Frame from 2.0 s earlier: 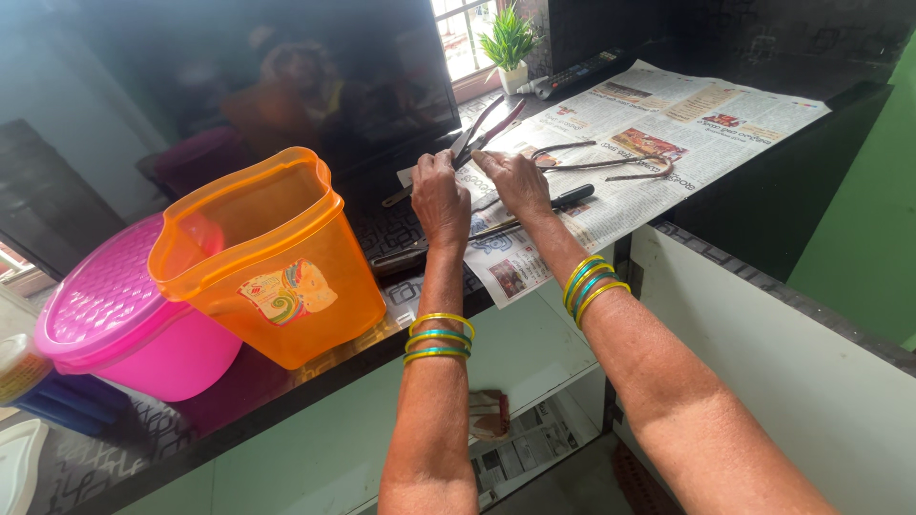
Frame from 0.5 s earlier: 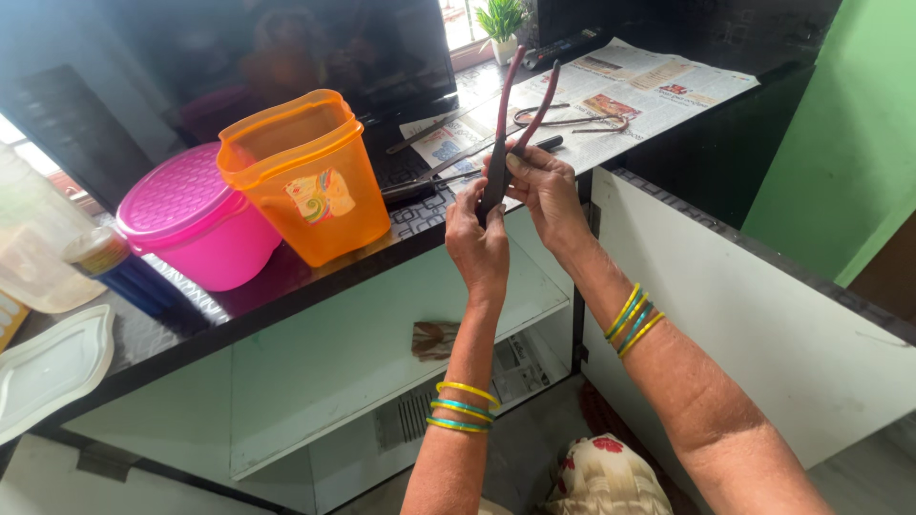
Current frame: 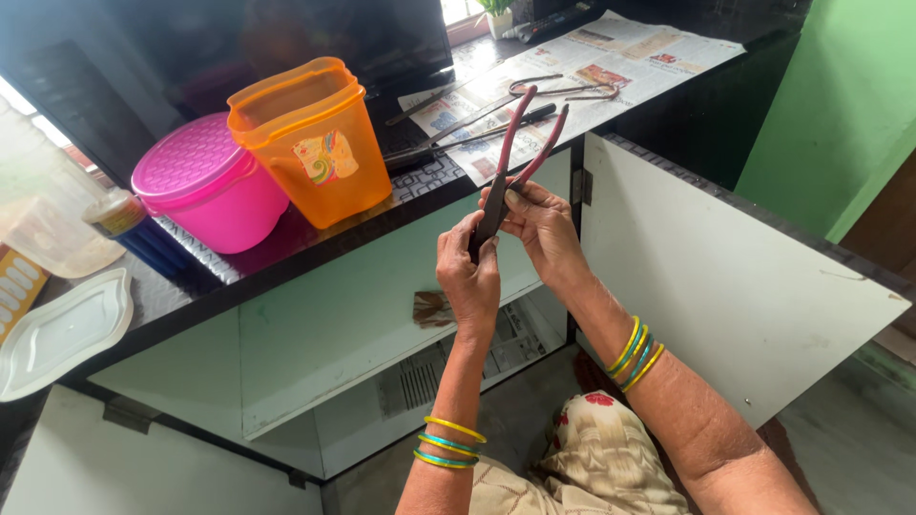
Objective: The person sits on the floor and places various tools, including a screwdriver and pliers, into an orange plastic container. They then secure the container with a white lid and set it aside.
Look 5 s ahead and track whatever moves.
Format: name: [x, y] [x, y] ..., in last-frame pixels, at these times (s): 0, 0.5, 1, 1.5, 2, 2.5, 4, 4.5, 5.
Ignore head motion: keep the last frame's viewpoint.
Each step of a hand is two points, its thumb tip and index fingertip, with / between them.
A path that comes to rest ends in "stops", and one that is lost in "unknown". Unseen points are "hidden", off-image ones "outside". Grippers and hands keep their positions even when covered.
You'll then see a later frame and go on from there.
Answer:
red-handled pliers: [508, 172] [498, 241] [492, 294] [463, 307] [460, 285] [459, 263] [596, 227] [534, 300] [485, 360]
orange plastic container: [312, 146] [312, 146] [312, 146] [312, 146] [312, 146] [326, 140] [333, 251] [422, 348] [443, 372]
left hand: [491, 240]/[479, 211] [476, 301]/[466, 276] [453, 342]/[454, 314] [421, 344]/[420, 322] [378, 258]/[371, 233] [337, 153]/[312, 110] [349, 305]/[356, 297] [443, 450]/[437, 434] [461, 481]/[460, 455]
right hand: [511, 191]/[498, 187] [501, 256]/[491, 247] [487, 303]/[478, 290] [457, 314]/[451, 305] [449, 292]/[444, 280] [450, 269]/[446, 259] [571, 261]/[582, 228] [509, 331]/[488, 314] [484, 392]/[467, 383]

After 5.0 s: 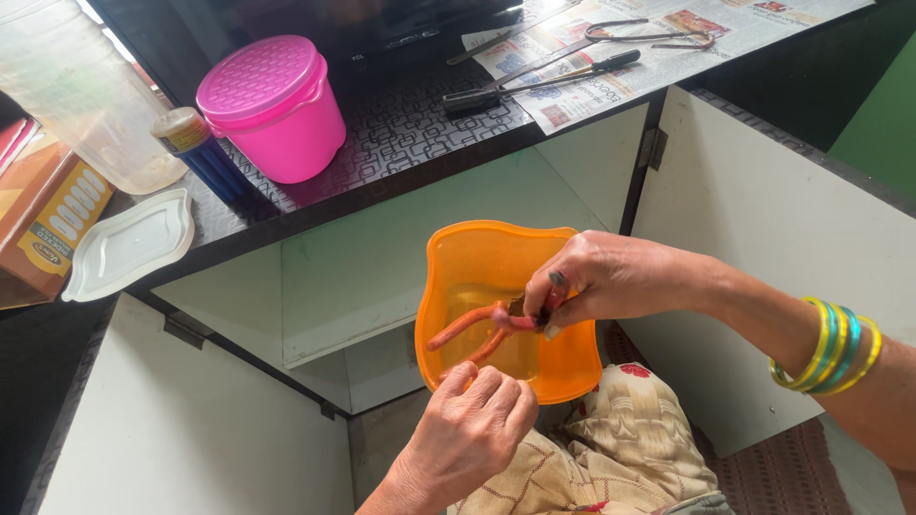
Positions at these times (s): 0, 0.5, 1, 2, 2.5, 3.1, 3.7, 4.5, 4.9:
red-handled pliers: [551, 300] [509, 317] [502, 329] [499, 279] [460, 152] [412, 10] [397, 7] [387, 12] [387, 12]
orange plastic container: [504, 310] [506, 323] [520, 339] [480, 288] [450, 202] [413, 88] [398, 77] [392, 75] [376, 82]
left hand: [516, 415]/[518, 390] [510, 422]/[517, 399] [522, 427]/[526, 408] [483, 347]/[495, 334] [453, 223]/[451, 205] [407, 68]/[406, 41] [401, 52]/[403, 26] [387, 56]/[389, 18] [485, 83]/[489, 59]
right hand: [548, 331]/[530, 322] [513, 335]/[511, 328] [511, 340]/[509, 332] [532, 339]/[532, 329] [492, 226]/[502, 203] [455, 72]/[448, 36] [438, 58]/[434, 30] [535, 88]/[524, 71] [564, 83]/[562, 81]

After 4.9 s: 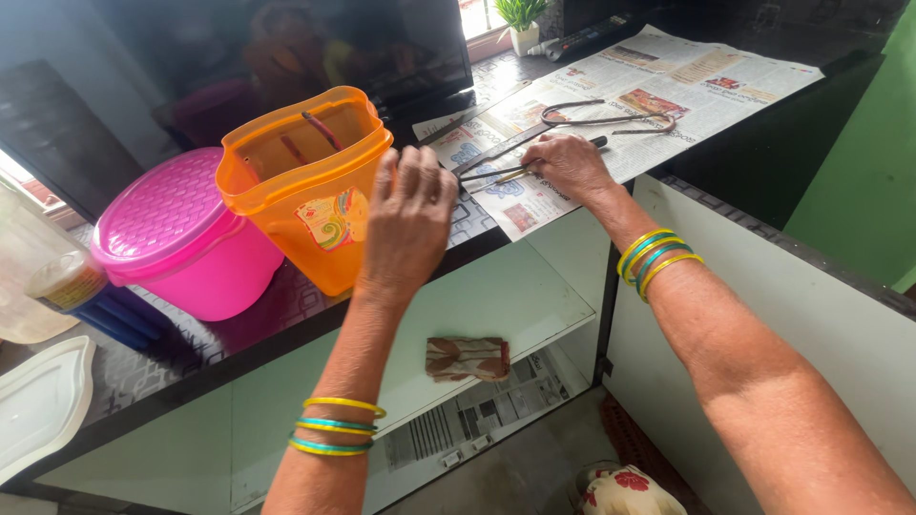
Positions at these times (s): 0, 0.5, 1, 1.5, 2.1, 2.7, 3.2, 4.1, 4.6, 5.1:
black-handled screwdriver with brass shaft: [551, 157] [566, 147] [582, 147] [579, 136] [557, 132] [594, 129] stops
black-handled screwdriver with long dark shaft: [469, 177] [497, 170] [486, 161] [495, 172] [496, 177] [493, 178] [495, 178] [500, 175] stops
left hand: [437, 193]/[440, 168] [480, 189]/[476, 168] [456, 187]/[464, 170] [484, 189]/[474, 172] [437, 182]/[439, 181] [443, 186]/[441, 195] [444, 188]/[442, 193] [467, 186]/[468, 165] [471, 239]/[471, 219] [453, 315]/[449, 288]
right hand: [526, 168]/[524, 165] [573, 148]/[559, 148] [577, 121]/[573, 115] [585, 145]/[579, 140] [554, 132]/[547, 132] [448, 149]/[445, 136] [468, 152]/[464, 143] [544, 127]/[535, 120] [550, 179]/[533, 175] [567, 264]/[528, 256]

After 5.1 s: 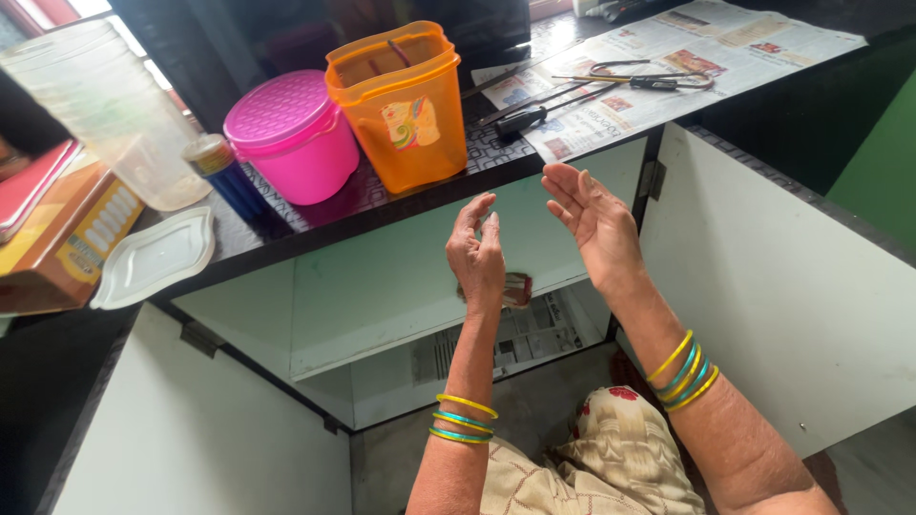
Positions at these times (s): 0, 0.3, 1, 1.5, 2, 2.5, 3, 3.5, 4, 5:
left hand: [491, 218]/[490, 196] [471, 233]/[469, 213] [452, 272]/[440, 242] [457, 298]/[445, 267] [463, 296]/[452, 267] [474, 237]/[465, 211] [457, 224]/[453, 202] [468, 207]/[462, 184] [504, 178]/[501, 157] [523, 139]/[524, 125]
right hand: [588, 173]/[558, 169] [580, 200]/[542, 190] [577, 245]/[531, 228] [543, 276]/[497, 259] [535, 280]/[493, 265] [528, 231]/[499, 217] [488, 228]/[468, 220] [489, 205]/[471, 193] [518, 189]/[503, 175] [561, 120]/[557, 117]

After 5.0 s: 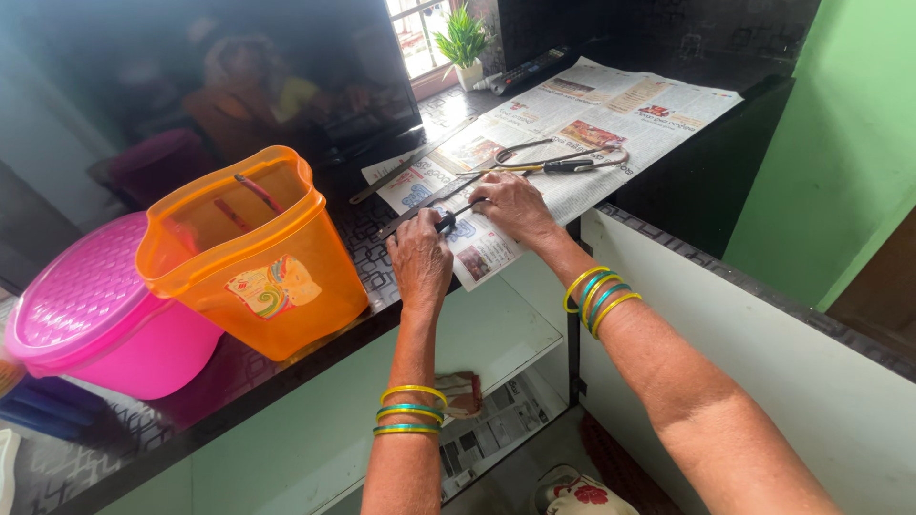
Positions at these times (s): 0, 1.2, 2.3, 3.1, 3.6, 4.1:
black-handled screwdriver with brass shaft: [544, 167] [518, 161] [518, 158] [506, 152] [518, 158] [510, 146]
right hand: [477, 207]/[472, 203] [531, 154]/[516, 158] [458, 196]/[453, 192] [470, 158]/[467, 158] [471, 191]/[456, 184] [456, 168]/[459, 164]

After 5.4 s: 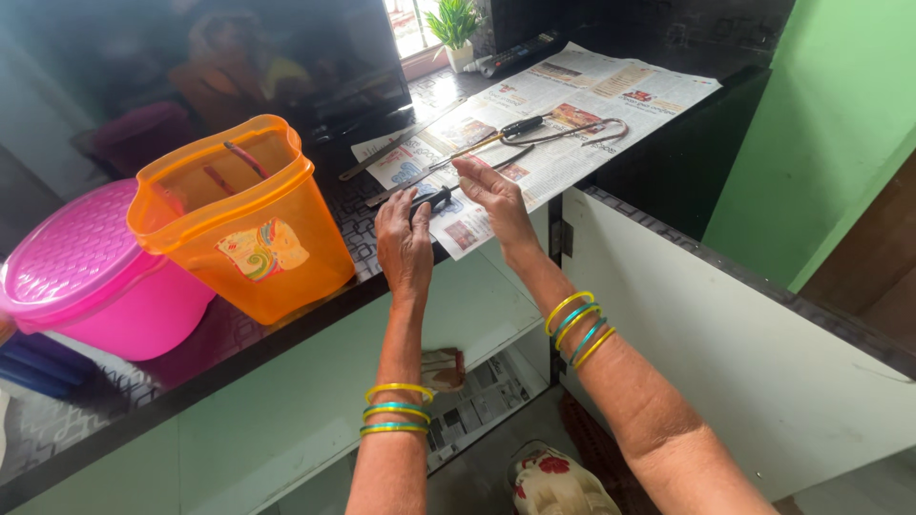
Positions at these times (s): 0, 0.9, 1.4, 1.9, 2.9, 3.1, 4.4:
orange plastic container: [246, 222] [246, 222] [246, 222] [246, 222] [246, 222] [246, 222] [281, 223]
white plastic lid: outside outside outside outside outside outside [455, 297]
left hand: [427, 206]/[415, 190] [388, 326]/[381, 301] [308, 397]/[300, 365] [190, 454]/[167, 428] [12, 456]/[12, 459] outside [276, 265]/[235, 222]
right hand: [463, 182]/[455, 163] [483, 297]/[452, 276] [418, 361]/[374, 341] [283, 412]/[236, 406] [227, 396]/[195, 390] [238, 396]/[208, 386] [521, 301]/[526, 233]

